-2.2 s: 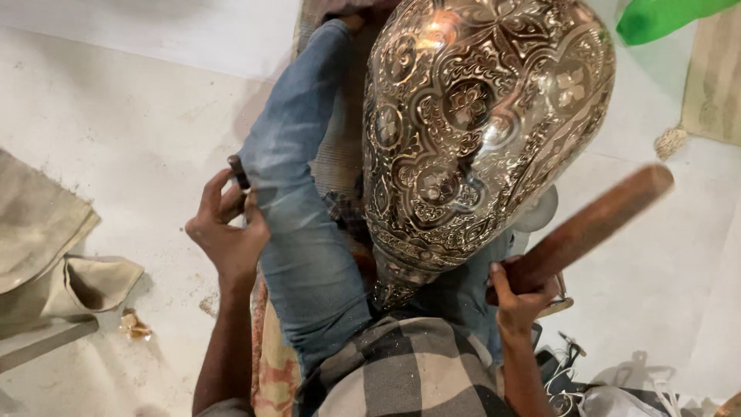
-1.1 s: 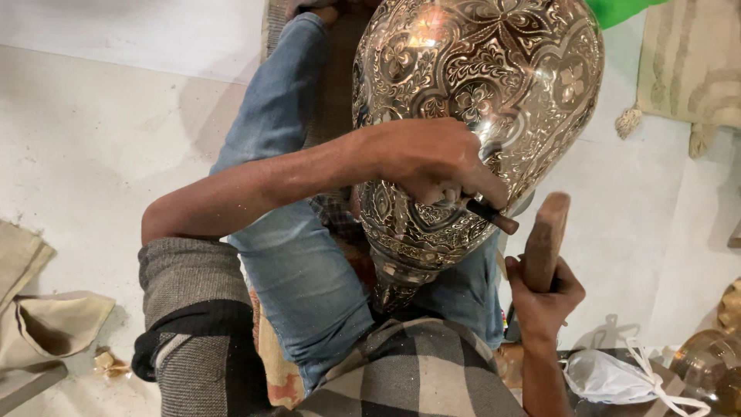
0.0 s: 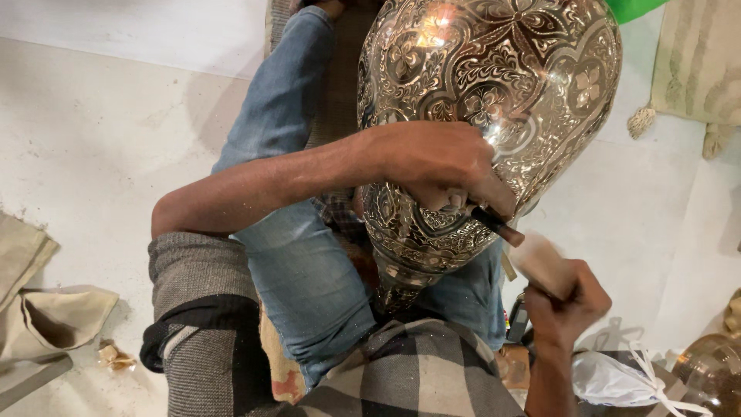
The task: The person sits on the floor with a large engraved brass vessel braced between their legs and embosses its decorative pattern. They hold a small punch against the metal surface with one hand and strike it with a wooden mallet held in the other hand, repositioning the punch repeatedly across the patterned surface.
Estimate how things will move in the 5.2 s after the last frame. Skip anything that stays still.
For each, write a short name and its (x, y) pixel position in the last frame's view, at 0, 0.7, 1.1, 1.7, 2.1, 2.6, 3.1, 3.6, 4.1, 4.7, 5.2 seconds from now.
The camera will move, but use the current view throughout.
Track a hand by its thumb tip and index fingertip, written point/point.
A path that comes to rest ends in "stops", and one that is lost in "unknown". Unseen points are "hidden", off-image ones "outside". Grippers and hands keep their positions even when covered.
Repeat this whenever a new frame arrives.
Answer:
small dark metal punch: (491, 222) (489, 226) (489, 228) (488, 231) (489, 232) (486, 231) (497, 227) (492, 228) (531, 198) (507, 224) (499, 233)
flat wooden mallet stick: (544, 269) (617, 317) (555, 272) (552, 287) (600, 316) (534, 266) (558, 269) (533, 261) (536, 273) (583, 298) (588, 325)
left hand: (460, 191)/(495, 217) (457, 195)/(489, 217) (455, 199)/(499, 225) (463, 191)/(493, 223) (458, 190)/(498, 226) (461, 192)/(495, 225) (465, 199)/(505, 224) (466, 193)/(498, 223) (473, 197)/(538, 192) (473, 196)/(526, 225) (471, 198)/(504, 226)
right hand: (536, 265)/(548, 273) (531, 268)/(547, 272) (528, 269)/(536, 276) (528, 265)/(546, 276) (526, 268)/(536, 275) (521, 258)/(540, 266) (514, 265)/(536, 265) (518, 260)/(533, 266) (480, 274)/(489, 277) (497, 279)/(515, 278) (508, 265)/(517, 275)

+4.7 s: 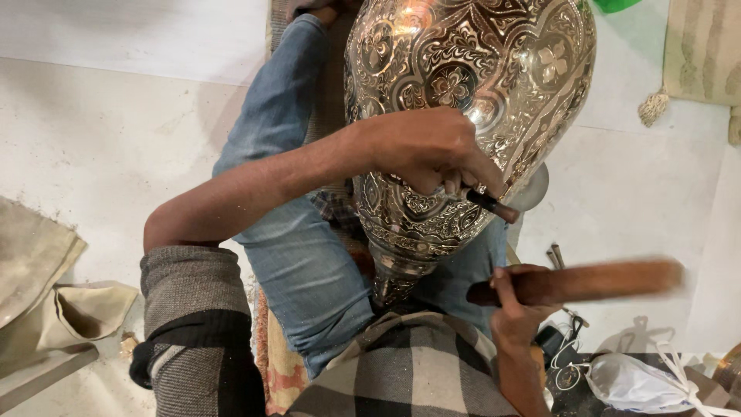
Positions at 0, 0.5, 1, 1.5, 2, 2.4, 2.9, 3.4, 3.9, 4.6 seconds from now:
small dark metal punch: (486, 204) (480, 214) (488, 206) (485, 208) (487, 208) (488, 209) (487, 210) (487, 211) (483, 213) (261, 178)
flat wooden mallet stick: (582, 284) (590, 312) (526, 235) (586, 282) (598, 283) (559, 246) (595, 298) (533, 250) (573, 302) (526, 252)
left hand: (453, 179)/(503, 203) (452, 182)/(484, 207) (459, 183)/(501, 198) (454, 180)/(498, 200) (458, 183)/(498, 198) (458, 183)/(501, 200) (459, 182)/(500, 202) (455, 186)/(498, 203) (458, 183)/(493, 205) (278, 192)/(267, 175)
right hand: (493, 268)/(512, 267) (505, 254)/(515, 264) (483, 255)/(493, 258) (522, 250)/(537, 257) (518, 247)/(537, 253) (513, 247)/(528, 253) (515, 242)/(526, 260) (505, 245)/(511, 256) (508, 250)/(524, 253) (462, 270)/(473, 268)

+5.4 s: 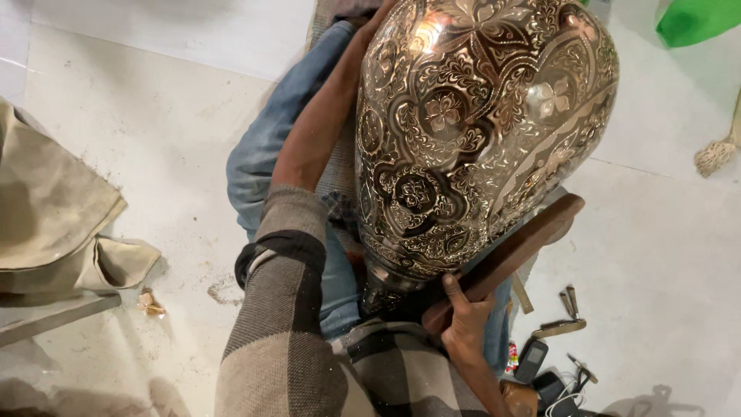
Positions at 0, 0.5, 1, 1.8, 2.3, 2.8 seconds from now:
large engraved brass vessel: (475, 122) (470, 138) (459, 180) stops
small dark metal punch: hidden hidden (274, 65) (308, 284) (412, 257) (404, 268)
flat wooden mallet stick: (506, 261) (499, 254) (502, 260) (561, 298) (479, 286) (478, 251)
right hand: (447, 275)/(467, 268) (471, 250)/(458, 236) (466, 274)/(467, 265) (494, 319)/(505, 316) (439, 311)/(456, 306) (494, 306)/(509, 294)

